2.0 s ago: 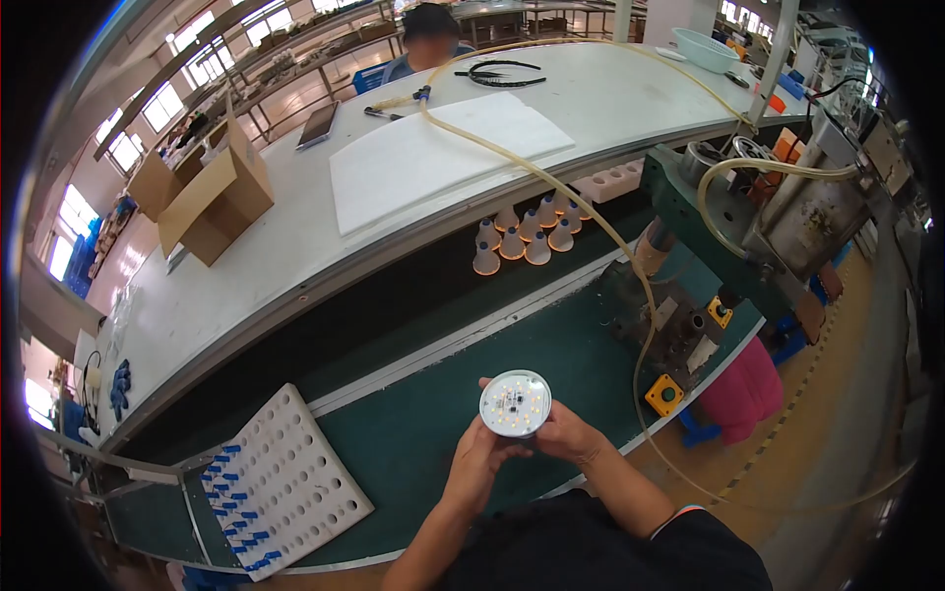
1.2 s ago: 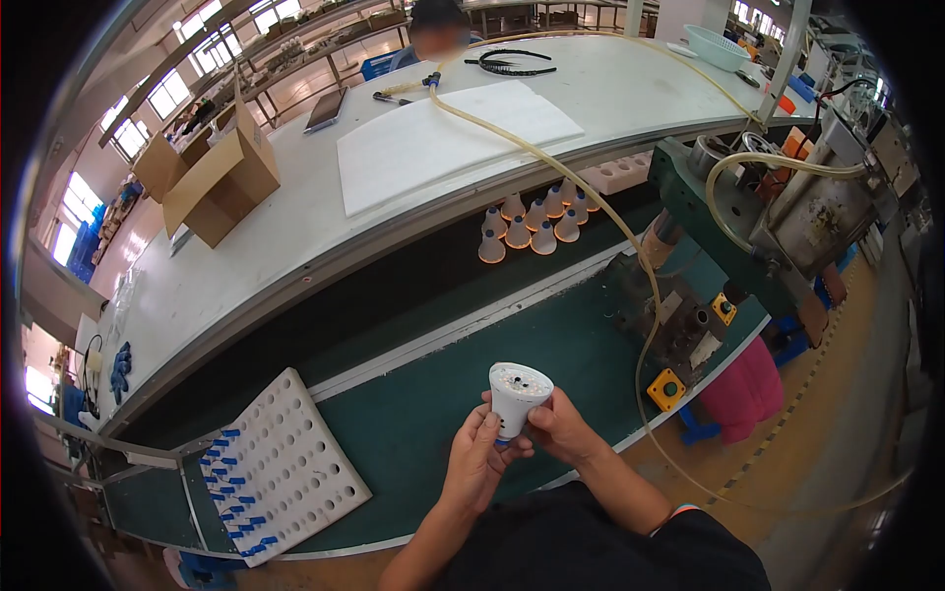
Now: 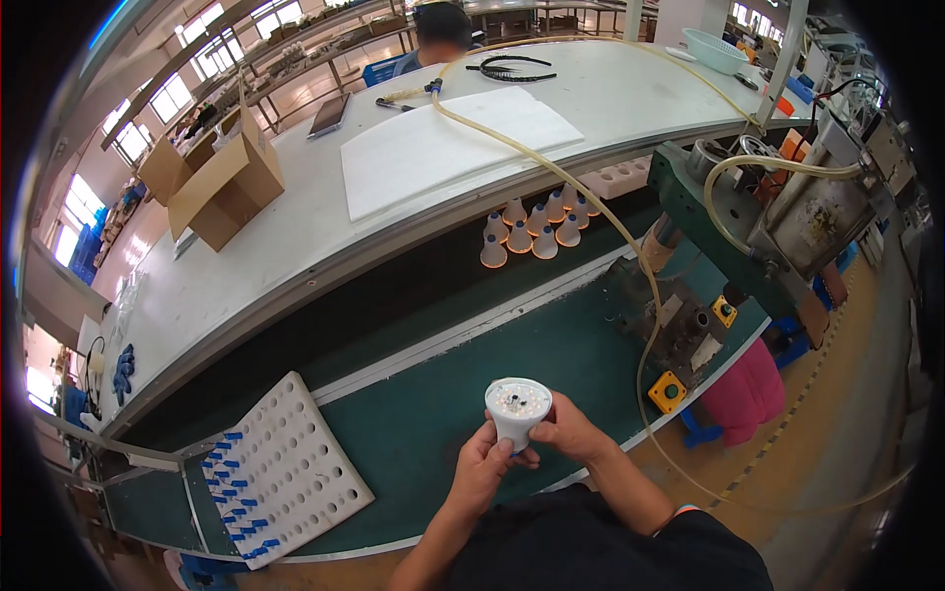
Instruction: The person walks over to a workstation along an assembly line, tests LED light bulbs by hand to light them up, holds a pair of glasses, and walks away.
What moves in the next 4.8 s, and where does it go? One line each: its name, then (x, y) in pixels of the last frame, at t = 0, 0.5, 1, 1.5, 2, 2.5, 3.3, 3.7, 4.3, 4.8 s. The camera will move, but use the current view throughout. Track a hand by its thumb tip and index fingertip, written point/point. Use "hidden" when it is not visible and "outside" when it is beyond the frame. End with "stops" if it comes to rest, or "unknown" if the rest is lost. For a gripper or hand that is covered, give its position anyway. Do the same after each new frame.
white LED bulb with blue base: (517, 411) (503, 423) (502, 411) (500, 411) (499, 410) (498, 407) (503, 402) (508, 385) (507, 375) (505, 383)
left hand: (507, 437)/(521, 422) (498, 444)/(517, 427) (487, 435)/(512, 417) (490, 429)/(519, 424) (484, 431)/(517, 424) (480, 429)/(515, 424) (493, 419)/(515, 407) (499, 405)/(516, 393) (496, 397)/(511, 391) (493, 402)/(510, 398)
right hand: (525, 431)/(503, 393) (509, 454)/(490, 396) (499, 439)/(493, 389) (498, 435)/(493, 389) (498, 433)/(492, 388) (499, 430)/(494, 384) (507, 417)/(498, 382) (509, 400)/(503, 365) (520, 374)/(504, 364) (516, 383)/(504, 374)

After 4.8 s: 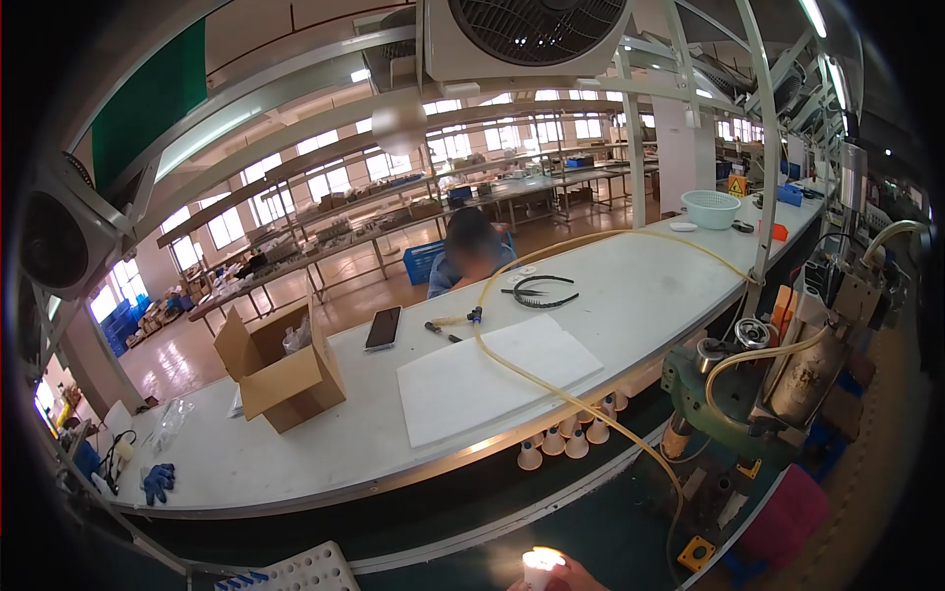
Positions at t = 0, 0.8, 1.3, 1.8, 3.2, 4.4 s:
right hand: (549, 568)/(538, 562) (547, 573)/(538, 553) (542, 582)/(532, 564) (547, 581)/(536, 566) (547, 590)/(541, 560) (617, 580)/(609, 571)

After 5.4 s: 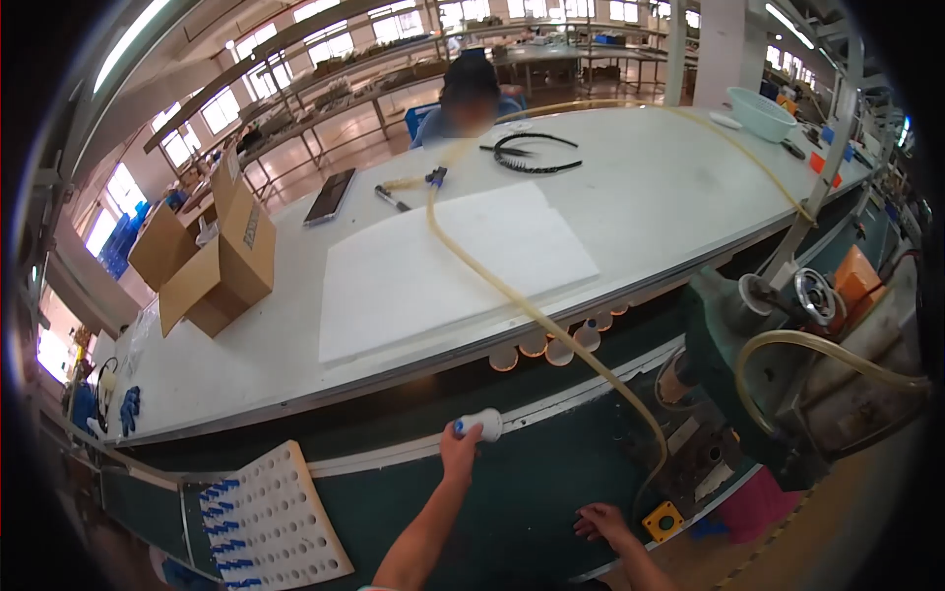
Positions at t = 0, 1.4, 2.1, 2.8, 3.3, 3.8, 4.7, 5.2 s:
white LED bulb with blue base: (480, 426) (511, 389) stops
white LED bulb with blue base: hidden (448, 421) (558, 572) (552, 568) (559, 558) (551, 561) (542, 555) (541, 561)
left hand: (480, 426)/(471, 422) (442, 424)/(444, 406) (530, 548)/(524, 522) (525, 540)/(527, 516) (524, 536)/(524, 507) (525, 534)/(525, 512) (527, 535)/(531, 518) (527, 542)/(532, 522)
right hand: (584, 512)/(577, 516) (559, 503)/(556, 488) (555, 548)/(555, 491) (562, 534)/(564, 483) (554, 535)/(569, 481) (553, 536)/(562, 486) (563, 528)/(553, 501) (558, 533)/(551, 504)

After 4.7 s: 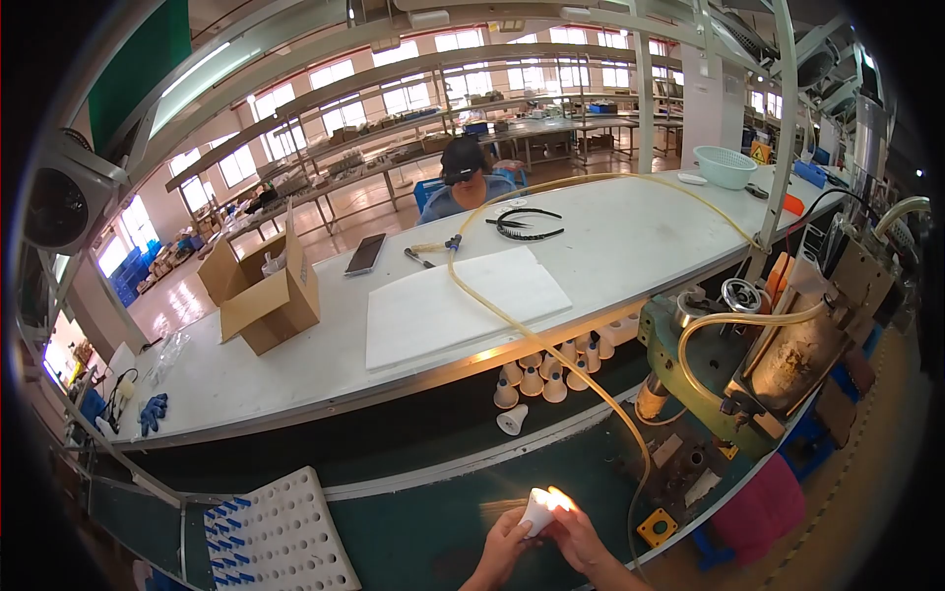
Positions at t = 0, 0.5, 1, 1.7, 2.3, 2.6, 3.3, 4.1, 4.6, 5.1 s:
white LED bulb with blue base: (539, 510) (537, 513) (537, 512) (538, 502) (541, 500) (542, 500) (538, 503) (514, 459) (521, 453) (523, 461)
left hand: (528, 522)/(531, 511) (529, 526)/(532, 514) (528, 525)/(529, 511) (533, 527)/(526, 500) (538, 527)/(525, 500) (538, 528)/(522, 500) (534, 531)/(517, 504) (514, 474)/(508, 462) (515, 477)/(517, 462) (518, 488)/(514, 463)
right hand: (558, 510)/(550, 494) (554, 514)/(547, 495) (555, 510)/(544, 494) (539, 522)/(534, 498) (542, 521)/(536, 497) (543, 523)/(538, 498) (541, 527)/(539, 498) (512, 469)/(512, 454) (511, 477)/(519, 440) (516, 484)/(526, 451)

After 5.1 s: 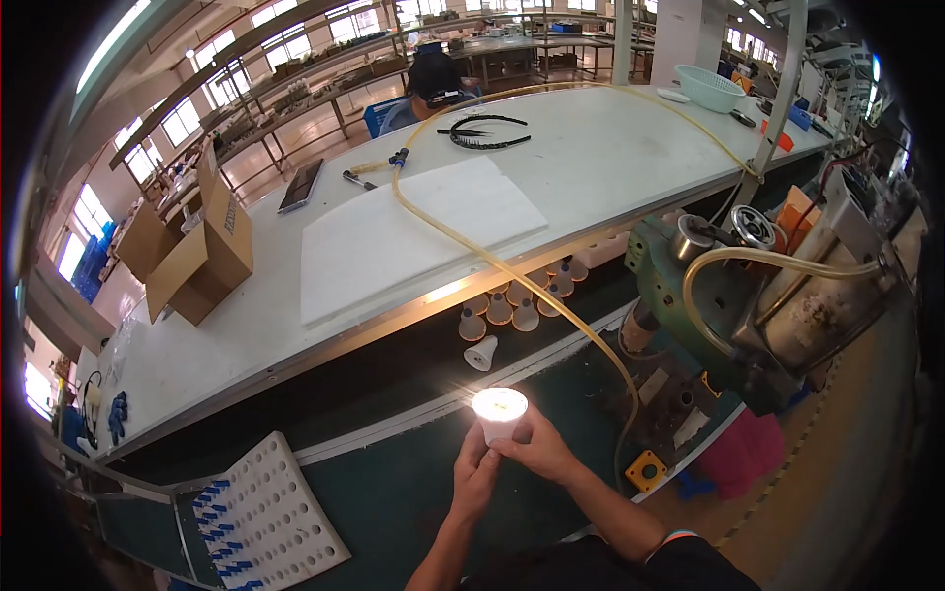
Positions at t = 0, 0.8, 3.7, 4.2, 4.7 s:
white LED bulb with blue base: (499, 415) (484, 451) hidden hidden hidden
left hand: (497, 449)/(489, 416) (469, 461)/(490, 450) unknown
right hand: (493, 444)/(501, 403) (519, 457)/(514, 439) unknown

